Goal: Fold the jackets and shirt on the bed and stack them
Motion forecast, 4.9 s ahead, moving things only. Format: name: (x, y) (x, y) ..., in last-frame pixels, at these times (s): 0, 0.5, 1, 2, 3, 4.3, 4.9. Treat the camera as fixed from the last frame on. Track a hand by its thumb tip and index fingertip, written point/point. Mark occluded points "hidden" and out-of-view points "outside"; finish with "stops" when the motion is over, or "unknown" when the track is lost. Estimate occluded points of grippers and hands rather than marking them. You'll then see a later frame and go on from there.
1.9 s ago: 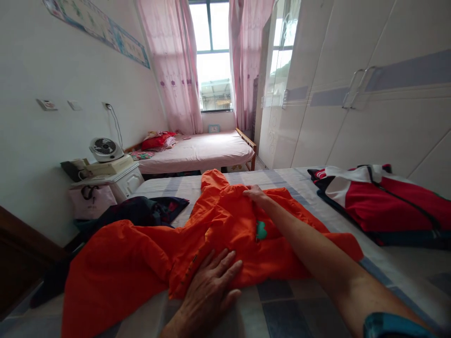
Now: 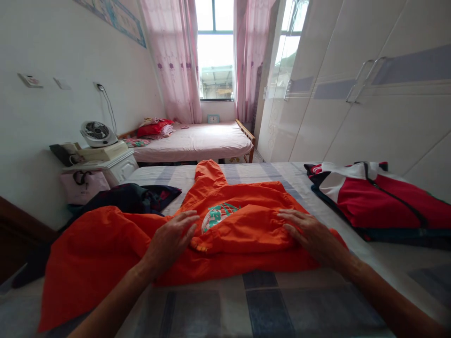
orange hooded jacket: (218, 235) (225, 236) (233, 232) (224, 238) (227, 240) (212, 241) (221, 236)
left hand: (195, 225)/(201, 220) (200, 180)/(193, 185) (201, 186)/(200, 188) (201, 217)/(204, 217) (197, 212)/(199, 212) (199, 206)/(203, 206) (217, 202)/(217, 207)
right hand: (284, 225)/(275, 216) (276, 184)/(273, 181) (281, 176)/(280, 181) (288, 199)/(287, 203) (293, 206)/(291, 210) (259, 204)/(257, 206) (276, 198)/(275, 191)

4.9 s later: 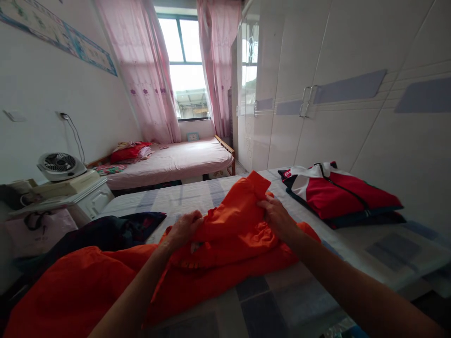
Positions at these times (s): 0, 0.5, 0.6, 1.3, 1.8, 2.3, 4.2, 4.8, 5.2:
orange hooded jacket: (211, 253) (219, 251) (216, 252) (206, 256) (205, 256) (239, 244) (246, 247) (240, 242) (229, 234)
left hand: (204, 219)/(204, 225) (228, 246)/(234, 223) (222, 238)/(232, 225) (41, 317)/outside (46, 283)/(37, 282) (224, 272)/(228, 253) (205, 211)/(205, 216) (216, 225)/(217, 223) (207, 233)/(207, 233)
right hand: (256, 206)/(254, 200) (276, 206)/(262, 195) (269, 208)/(261, 203) (234, 226)/(229, 213) unknown

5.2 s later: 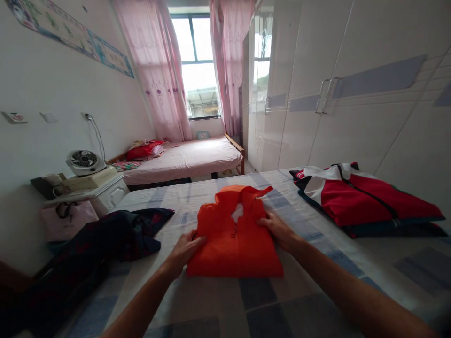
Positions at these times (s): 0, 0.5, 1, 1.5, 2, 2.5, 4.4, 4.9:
orange hooded jacket: (235, 237) (233, 237) (228, 235) (219, 245) (232, 238) (232, 238) hidden (320, 184)
left hand: (212, 234)/(212, 233) (217, 208)/(212, 196) (212, 205)/(218, 195) (189, 232)/(191, 231) (210, 215)/(208, 207) (203, 216)/(197, 220) (254, 248)/(255, 249) (242, 249)/(247, 249)
right hand: (258, 223)/(251, 213) (246, 208)/(244, 206) (255, 204)/(254, 207) (255, 243)/(243, 232) (251, 209)/(250, 203) (262, 217)/(267, 210) unknown

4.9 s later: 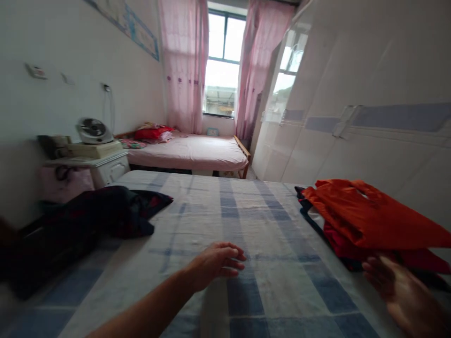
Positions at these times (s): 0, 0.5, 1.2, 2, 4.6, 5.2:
dark plaid shirt: (88, 225) (88, 225) (93, 219) (114, 205) (219, 244) (211, 239)
left hand: (239, 253)/(243, 254) (152, 215)/(153, 202) (77, 234)/(75, 229) (92, 190)/(87, 183) (163, 191)/(164, 180) (162, 257)/(166, 242)
right hand: (377, 254)/(378, 255) (270, 228)/(269, 225) (269, 232)/(265, 229) (267, 233)/(264, 229) (294, 200)/(291, 198) (260, 254)/(250, 229)

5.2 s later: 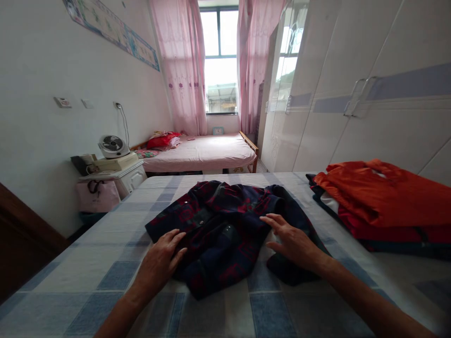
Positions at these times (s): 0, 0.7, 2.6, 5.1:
dark plaid shirt: (225, 230) (222, 229) (219, 240) (216, 213)
left hand: (184, 247)/(186, 235) (174, 259)/(169, 239) (124, 259)/(128, 256) (197, 222)/(202, 213)
right hand: (273, 240)/(261, 218) (275, 206)/(268, 197) (313, 208)/(301, 206) (270, 202)/(269, 207)

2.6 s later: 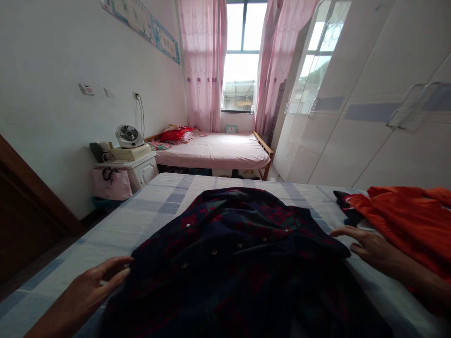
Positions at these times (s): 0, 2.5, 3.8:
dark plaid shirt: (233, 263) (230, 227) (235, 228)
left hand: (127, 270)/(132, 264) (211, 239)/(216, 227) (236, 248)/(246, 238)
right hand: (350, 239)/(333, 233) (298, 226)/(295, 230) (294, 206)/(295, 201)

